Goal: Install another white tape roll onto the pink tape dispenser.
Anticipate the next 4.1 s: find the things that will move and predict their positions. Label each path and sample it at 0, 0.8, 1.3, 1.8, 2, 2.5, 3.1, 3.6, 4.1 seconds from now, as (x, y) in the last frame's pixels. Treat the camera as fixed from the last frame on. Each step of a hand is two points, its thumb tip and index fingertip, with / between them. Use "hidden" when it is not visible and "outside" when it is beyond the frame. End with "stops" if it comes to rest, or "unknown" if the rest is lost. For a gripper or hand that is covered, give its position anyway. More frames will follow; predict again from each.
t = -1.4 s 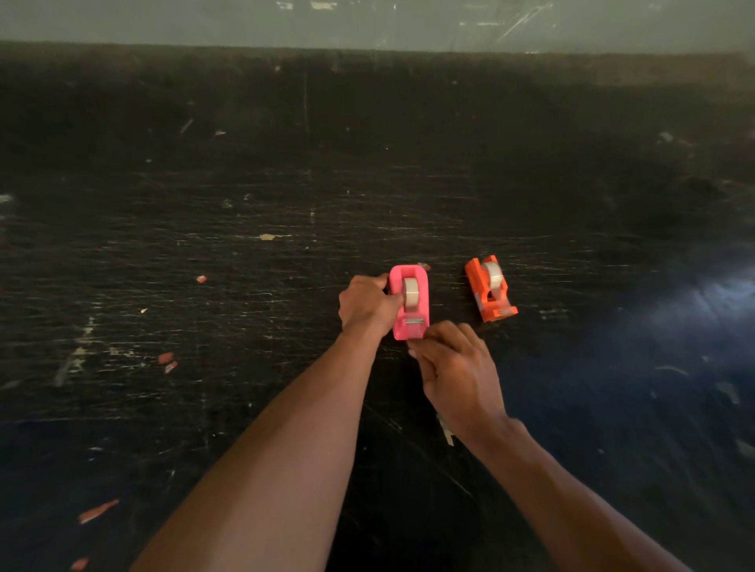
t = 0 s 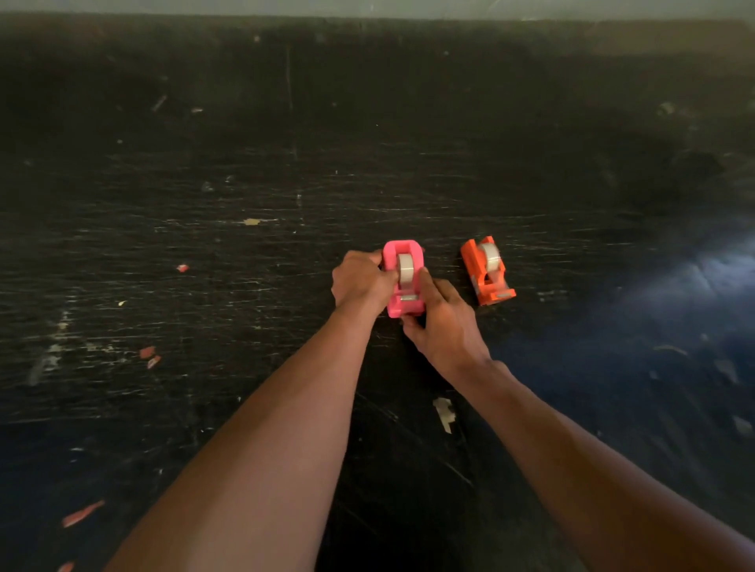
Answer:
yellowish tape roll: hidden hidden hidden outside outside outside outside (346, 349) (333, 288)
left hand: (390, 271)/(383, 248) (391, 275)/(379, 259) (388, 278)/(380, 262) (395, 345)/(381, 312) (440, 428)/(425, 378) outside outside (271, 399)/(267, 348) (289, 306)/(287, 267)
right hand: (406, 313)/(419, 260) (408, 310)/(423, 258) (412, 320)/(423, 260) (429, 361)/(441, 304) (472, 434)/(473, 375) outside outside (338, 383)/(337, 329) (320, 300)/(332, 266)

